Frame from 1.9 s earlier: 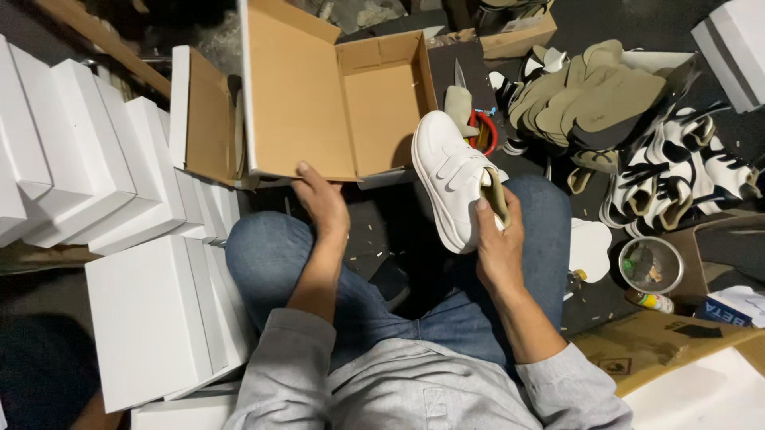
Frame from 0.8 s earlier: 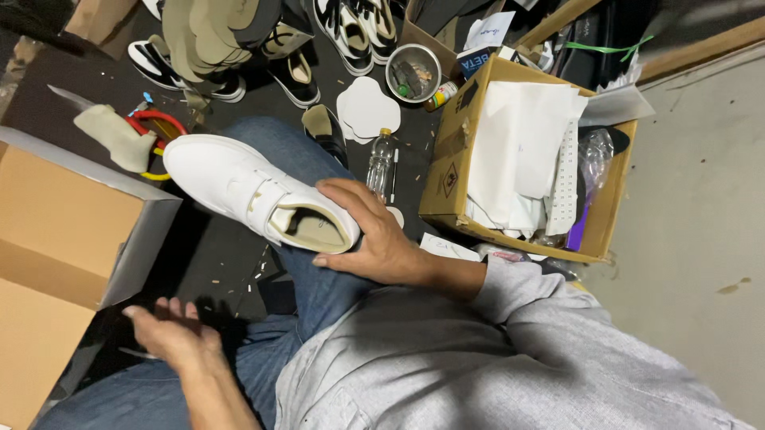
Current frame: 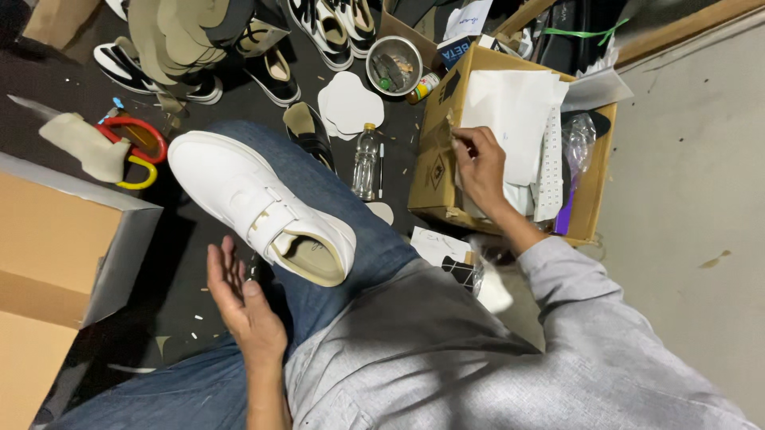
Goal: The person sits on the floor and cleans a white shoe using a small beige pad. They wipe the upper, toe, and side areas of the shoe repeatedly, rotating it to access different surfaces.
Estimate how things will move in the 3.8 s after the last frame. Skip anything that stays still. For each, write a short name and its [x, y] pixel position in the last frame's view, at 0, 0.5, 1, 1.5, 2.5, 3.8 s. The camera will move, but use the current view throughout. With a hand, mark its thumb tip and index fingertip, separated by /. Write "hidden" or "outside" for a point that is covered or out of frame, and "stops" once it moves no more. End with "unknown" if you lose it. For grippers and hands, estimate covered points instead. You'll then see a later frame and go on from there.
white tissue paper sheet: [504, 125] [504, 125] [502, 128] [503, 129] [562, 105] [193, 186]
left hand: [248, 289]/[213, 256] [227, 290]/[215, 269] [229, 289]/[218, 271] [232, 287]/[221, 271] [218, 292]/[199, 276] [112, 327]/[115, 305]
right hand: [456, 149]/[455, 141] [455, 190]/[464, 175] [462, 179]/[463, 177] [462, 175]/[471, 169] [659, 79]/[655, 78] [372, 119]/[415, 58]

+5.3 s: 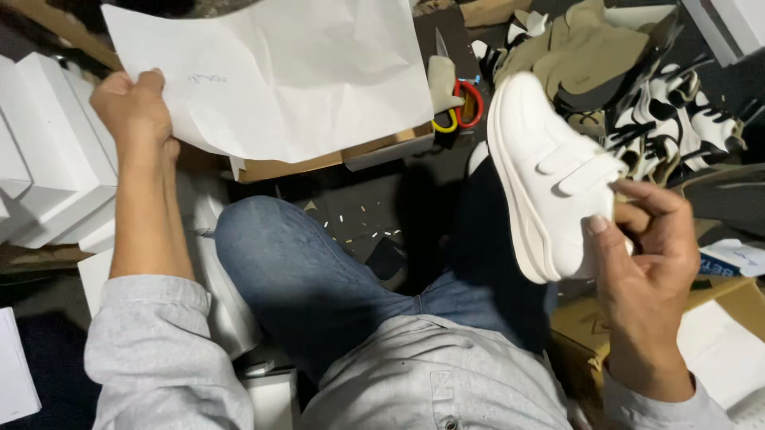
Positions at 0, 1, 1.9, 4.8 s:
white velcro-strap shoe: [550, 179] [370, 76] [351, 113] hidden
white tissue paper sheet: [281, 78] [274, 100] [302, 89] [363, 92]
left hand: [159, 80]/[160, 83] [177, 84]/[181, 87] [274, 53]/[276, 55] [252, 94]/[241, 76]
right hand: [595, 223]/[625, 193] [402, 95]/[409, 69] [378, 125]/[381, 104] [519, 262]/[513, 250]

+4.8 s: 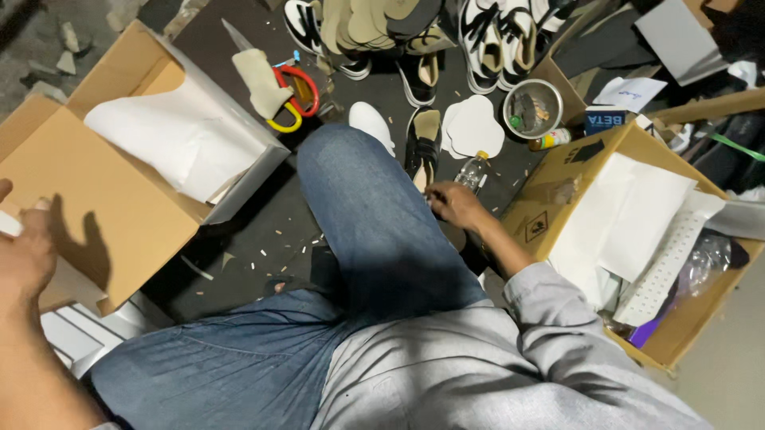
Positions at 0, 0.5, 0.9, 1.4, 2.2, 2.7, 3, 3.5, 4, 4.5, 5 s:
white velcro-strap shoe: [372, 124] [369, 128] [386, 98] [274, 154] [273, 215] [269, 239] [257, 244] [292, 218] [364, 255] [384, 258] [384, 254]
small beige cleaning pad: [259, 81] [259, 81] [259, 81] [259, 81] [259, 81] [259, 79] [256, 78] [196, 90] [279, 180] [353, 171] [349, 172]
left hand: [37, 211]/[10, 198] [31, 219]/outside [58, 210]/[24, 178] [159, 213]/[172, 157] [140, 236]/[198, 194] [112, 242]/[235, 206] [80, 256]/[229, 222] [177, 226]/[228, 187] [295, 245]/[325, 224] [331, 241]/[354, 230] [333, 239]/[357, 229]
right hand: [435, 207]/[426, 198] [393, 188]/[403, 190] [396, 165]/[399, 158] [353, 273]/[342, 265] [212, 181]/[146, 133] [276, 87]/[268, 81] [274, 89]/[274, 92] [244, 130]/[230, 99] [314, 201]/[298, 207] [372, 206]/[365, 207] [368, 202]/[363, 203]

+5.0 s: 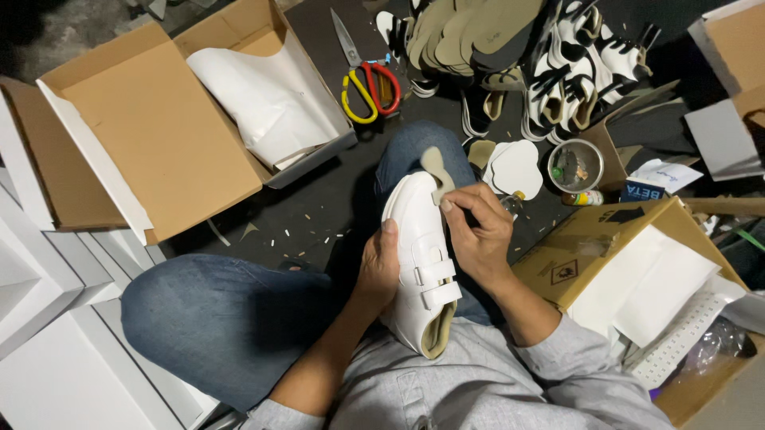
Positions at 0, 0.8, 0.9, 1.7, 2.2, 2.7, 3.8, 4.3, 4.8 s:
white velcro-strap shoe: [421, 263] [416, 253] [418, 254] [408, 264] [407, 258] [396, 261] [411, 263] stops
small beige cleaning pad: [438, 172] [559, 177] [543, 180] [522, 186] [578, 157] [558, 182] [421, 187] [409, 182] [415, 183]
clear plastic bottle with yellow cap: [505, 218] [505, 218] [505, 218] [507, 217] [566, 179] [522, 193] hidden hidden hidden
left hand: [392, 232]/[410, 230] [405, 204]/[435, 230] [408, 201]/[431, 226] [382, 216]/[417, 231] [368, 220]/[429, 230] [352, 220]/[439, 256] [390, 207]/[434, 240] [390, 210]/[426, 232] [394, 214]/[434, 241]
right hand: [447, 204]/[443, 203] [566, 176]/[568, 172] [550, 176]/[550, 174] [526, 194]/[534, 192] [577, 168]/[576, 165] [561, 184]/[562, 184] [442, 210]/[432, 193] [437, 199]/[425, 184] [440, 197]/[428, 186]

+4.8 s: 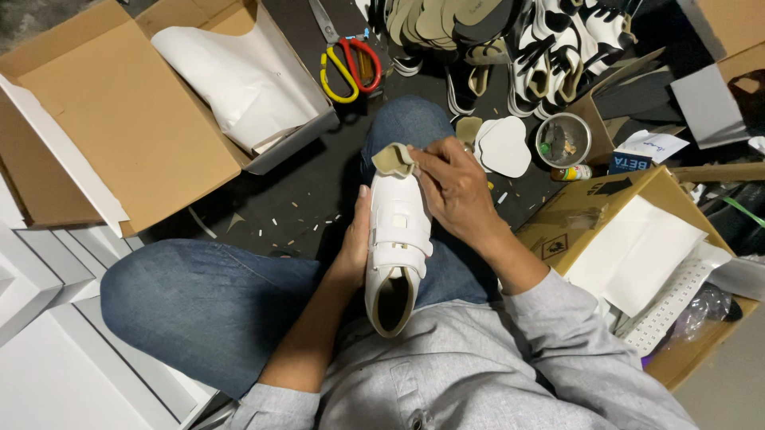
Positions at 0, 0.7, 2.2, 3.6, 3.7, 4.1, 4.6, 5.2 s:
white velcro-strap shoe: [398, 242] [401, 239] [402, 240] [406, 242] [405, 245] [407, 248] [414, 256] [428, 261]
small beige cleaning pad: [394, 160] [423, 202] [425, 207] [428, 206] [432, 218] [429, 171] [431, 154] [429, 193]
left hand: [374, 193]/[418, 220] [372, 190]/[412, 221] [373, 193]/[407, 219] [400, 191]/[421, 213] [401, 191]/[420, 213] [399, 194]/[416, 212] [391, 211]/[407, 221] [418, 225]/[411, 207]
right hand: [421, 174]/[409, 163] [433, 222]/[428, 220] [434, 227]/[428, 228] [442, 228]/[436, 226] [442, 232]/[435, 230] [440, 197]/[439, 194] [447, 179]/[444, 176] [451, 206]/[445, 206]

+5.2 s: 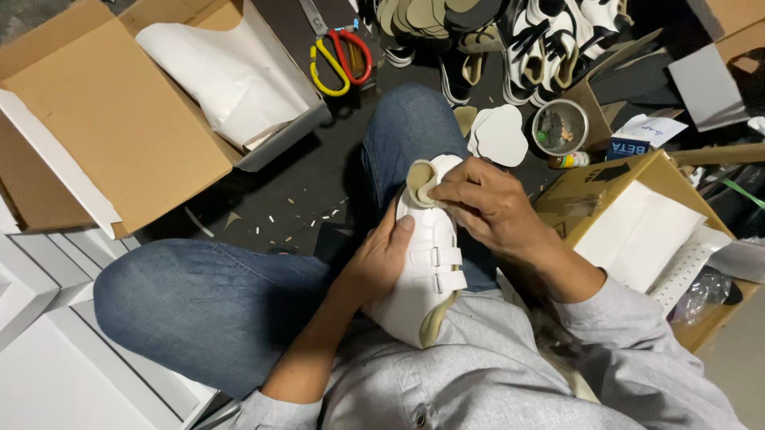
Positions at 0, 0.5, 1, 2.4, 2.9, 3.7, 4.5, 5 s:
white velcro-strap shoe: [422, 253] [428, 253] [413, 246] [396, 242] [396, 243] [384, 252] [336, 213] [317, 175]
small beige cleaning pad: [421, 184] [414, 198] [455, 196] [420, 199] [539, 153] [487, 174] [493, 204] [488, 204]
left hand: [410, 218]/[404, 199] [419, 224]/[413, 208] [387, 210]/[407, 213] [386, 205]/[410, 221] [352, 250]/[374, 251] [379, 343]/[342, 279] [284, 247]/[253, 229] [254, 187]/[231, 175]
right hand: [443, 197]/[437, 197] [442, 203]/[437, 201] [463, 211]/[462, 205] [435, 224]/[428, 223] [543, 155]/[545, 150] [473, 178]/[487, 176] [490, 189]/[487, 192] [483, 202]/[490, 205]

